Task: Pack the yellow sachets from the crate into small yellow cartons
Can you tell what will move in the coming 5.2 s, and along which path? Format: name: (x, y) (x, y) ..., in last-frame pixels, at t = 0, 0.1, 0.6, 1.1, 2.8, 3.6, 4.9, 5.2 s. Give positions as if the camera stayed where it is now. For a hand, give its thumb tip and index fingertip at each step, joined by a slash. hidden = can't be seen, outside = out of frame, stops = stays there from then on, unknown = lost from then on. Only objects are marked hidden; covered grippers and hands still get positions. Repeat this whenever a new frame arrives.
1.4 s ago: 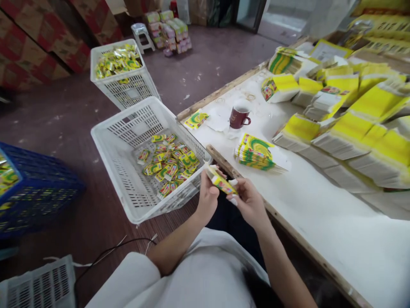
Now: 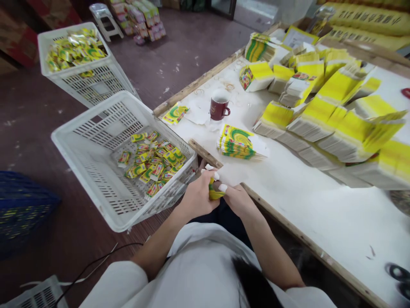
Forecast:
small yellow-green carton: (216, 187) (215, 187) (208, 177) (209, 179) hidden hidden hidden hidden
small yellow-green carton: hidden hidden hidden hidden (236, 139) (197, 171) (219, 189) (215, 186)
left hand: (217, 197)/(218, 176) (216, 198)/(217, 175) (210, 184)/(202, 168) (203, 177)/(195, 165) (158, 165)/(143, 157) unknown
right hand: (219, 178)/(208, 165) (215, 184)/(208, 167) (219, 181)/(215, 164) (222, 186)/(215, 181) (248, 146)/(251, 142) (206, 188)/(209, 174) (220, 177)/(214, 166) (215, 189)/(209, 171)

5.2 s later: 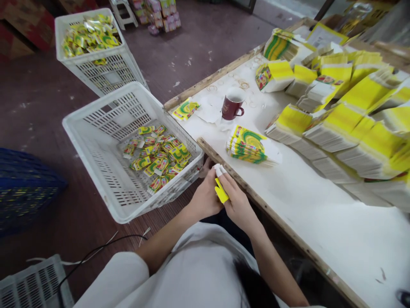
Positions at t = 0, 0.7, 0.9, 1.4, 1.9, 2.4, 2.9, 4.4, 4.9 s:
small yellow-green carton: (221, 189) (213, 182) (213, 180) (218, 181) hidden hidden hidden hidden hidden
small yellow-green carton: hidden hidden hidden hidden (250, 141) (226, 154) (211, 173) (220, 185) (217, 179)
right hand: (221, 192)/(216, 172) (226, 191)/(221, 185) (224, 190)/(222, 182) (227, 191)/(228, 177) (259, 152)/(264, 147) (238, 170)/(245, 164) (220, 183)/(221, 177) (224, 188)/(218, 172) (231, 186)/(224, 179)

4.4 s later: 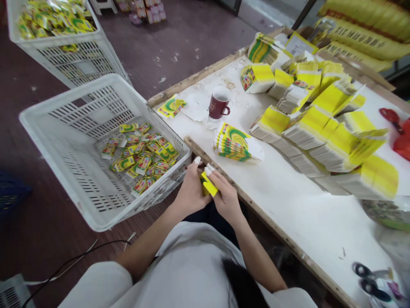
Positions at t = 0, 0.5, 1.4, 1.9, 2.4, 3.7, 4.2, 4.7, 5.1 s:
small yellow-green carton: (208, 184) (205, 178) (201, 175) (209, 179) hidden hidden hidden hidden hidden
small yellow-green carton: hidden hidden hidden hidden (235, 139) (203, 187) (210, 180) (208, 183) (207, 178)
left hand: (213, 192)/(202, 163) (203, 177)/(191, 165) (195, 174)/(191, 167) (204, 179)/(199, 171) (161, 165)/(146, 156) (209, 207)/(207, 171) (213, 194)/(207, 169) (213, 191)/(205, 167) (203, 177)/(194, 168)
right hand: (212, 187)/(206, 172) (219, 185)/(212, 178) (212, 178)/(209, 163) (212, 177)/(220, 163) (241, 145)/(248, 144) (217, 189)/(206, 191) (221, 176)/(218, 171) (216, 185)/(207, 172) (221, 182)/(214, 175)

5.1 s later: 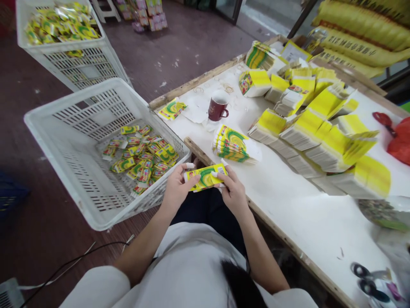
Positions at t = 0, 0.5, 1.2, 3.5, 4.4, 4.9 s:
small yellow-green carton: hidden hidden hidden (186, 170) (202, 178) (209, 189)
left hand: (201, 176)/(193, 167) (198, 169)/(190, 162) (199, 173)/(194, 168) (180, 167)/(191, 167) (210, 185)/(197, 165) (211, 199)/(212, 181)
right hand: (219, 182)/(212, 175) (212, 186)/(207, 175) (214, 186)/(218, 164) (194, 191)/(198, 177) (214, 183)/(213, 179) (207, 179)/(200, 167)

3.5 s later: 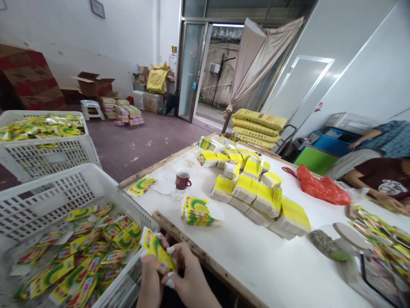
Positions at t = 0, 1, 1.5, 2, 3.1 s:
small yellow-green carton: (157, 252) (174, 258) (183, 272) (170, 272) (164, 261)
left hand: (150, 247)/(162, 246) (183, 265)/(169, 242) (187, 288)/(186, 259) unknown
right hand: (165, 281)/(170, 257) (187, 262)/(186, 256) (179, 256)/(172, 244) (175, 283)/(163, 251) (184, 262)/(173, 255)

